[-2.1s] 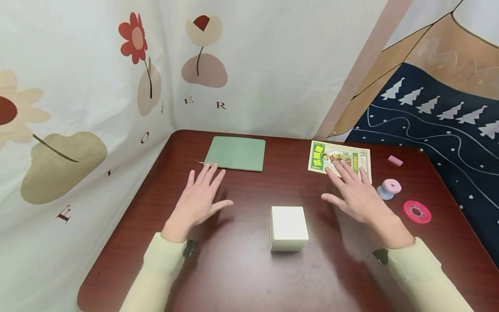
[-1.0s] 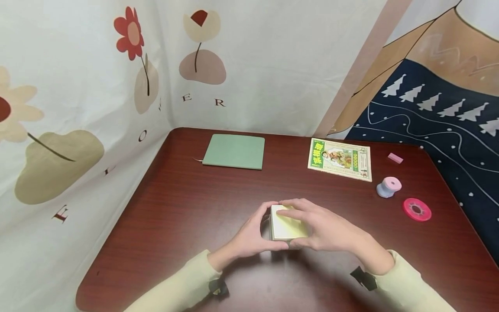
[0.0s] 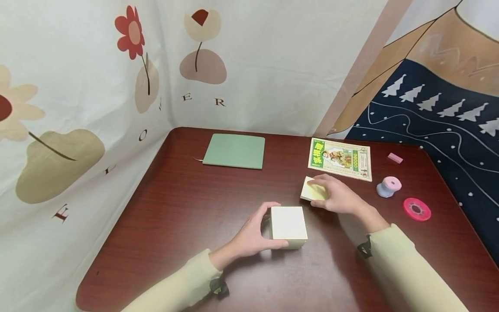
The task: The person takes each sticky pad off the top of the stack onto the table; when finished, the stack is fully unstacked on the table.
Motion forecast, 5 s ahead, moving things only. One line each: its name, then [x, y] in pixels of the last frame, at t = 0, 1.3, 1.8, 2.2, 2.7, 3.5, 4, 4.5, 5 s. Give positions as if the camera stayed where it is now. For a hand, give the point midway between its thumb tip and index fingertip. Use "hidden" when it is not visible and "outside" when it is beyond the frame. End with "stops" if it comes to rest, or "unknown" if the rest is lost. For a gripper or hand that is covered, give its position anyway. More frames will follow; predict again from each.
light yellow sticky pad: [289, 223] [289, 223] [289, 222] [291, 220] [333, 191] [344, 198] stops
right hand: [303, 193] [279, 212] [272, 231] [275, 228] [319, 196] [332, 202] [331, 200] [295, 206] [273, 228]

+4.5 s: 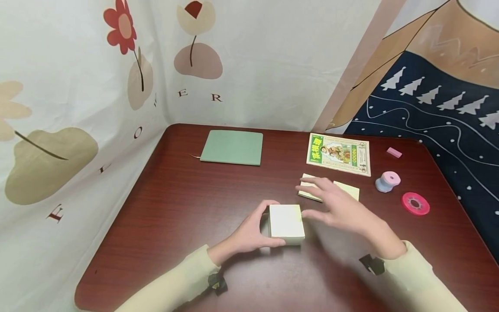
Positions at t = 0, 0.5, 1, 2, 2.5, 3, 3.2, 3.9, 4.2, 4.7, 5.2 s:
yellow sticky pad: [287, 221] [287, 221] [288, 220] [377, 204] stops
green sticky pad: hidden hidden hidden [287, 222] [287, 222] [287, 222] [287, 222] [287, 222] [288, 222] [347, 216] [411, 225]
right hand: [293, 203] [271, 226] [272, 226] [363, 206] [362, 207] [359, 206] [342, 205] [272, 227] [274, 228] [332, 220] [395, 228]

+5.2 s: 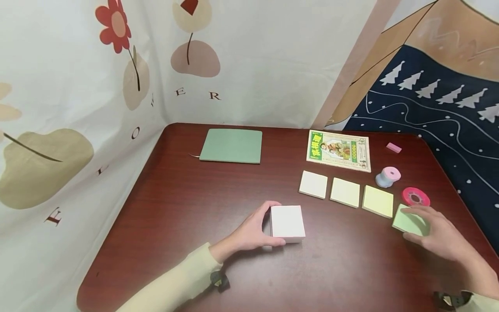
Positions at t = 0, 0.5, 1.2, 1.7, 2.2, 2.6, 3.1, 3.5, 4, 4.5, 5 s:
light pink sticky pad: [288, 221] [288, 221] [288, 221] [288, 221] [288, 222] [289, 222] [323, 216] [344, 222] stops
right hand: [396, 224] [399, 224] [392, 214] [297, 228] [275, 230] [276, 230] [311, 224] [332, 229] [330, 227] [326, 219] [278, 228]

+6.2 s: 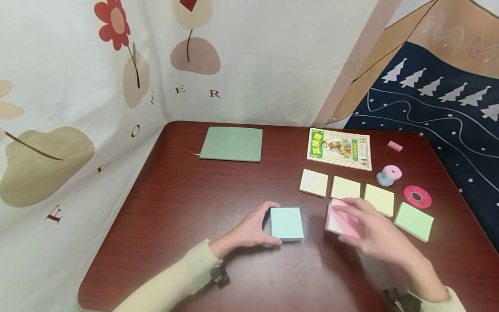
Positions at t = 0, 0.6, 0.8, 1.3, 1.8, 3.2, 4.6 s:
pink sticky pad: [345, 218] [375, 229] [374, 228] [374, 228] [378, 226] stops
blue sticky pad: [286, 223] [286, 223] [286, 223] [286, 223] [286, 223] [310, 221] [412, 252]
right hand: [330, 225] [361, 236] [359, 236] [360, 234] [320, 221] [295, 225] [397, 254]

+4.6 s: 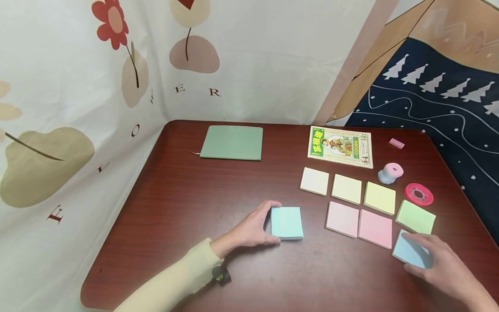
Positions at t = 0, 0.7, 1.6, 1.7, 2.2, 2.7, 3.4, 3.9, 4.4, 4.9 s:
aqua blue sticky pad: [287, 222] [287, 222] [287, 222] [288, 221] [300, 196] [280, 171] stops
blue sticky pad: hidden hidden hidden hidden [287, 224] [287, 224] [287, 224] [287, 224] [287, 224] [303, 218]
right hand: [399, 252] [362, 236] [278, 229] [280, 227] [292, 202] [272, 176] [272, 177] [281, 210] [280, 231] [295, 224]

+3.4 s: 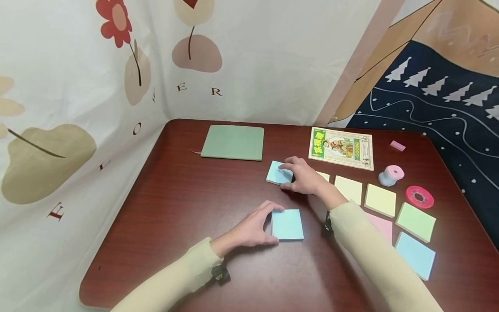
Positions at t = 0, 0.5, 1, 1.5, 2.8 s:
blue sticky pad: [288, 224] [288, 224] [287, 224] [303, 218] [249, 191]
right hand: [273, 177] [282, 210] [281, 232] [296, 225] [244, 197]

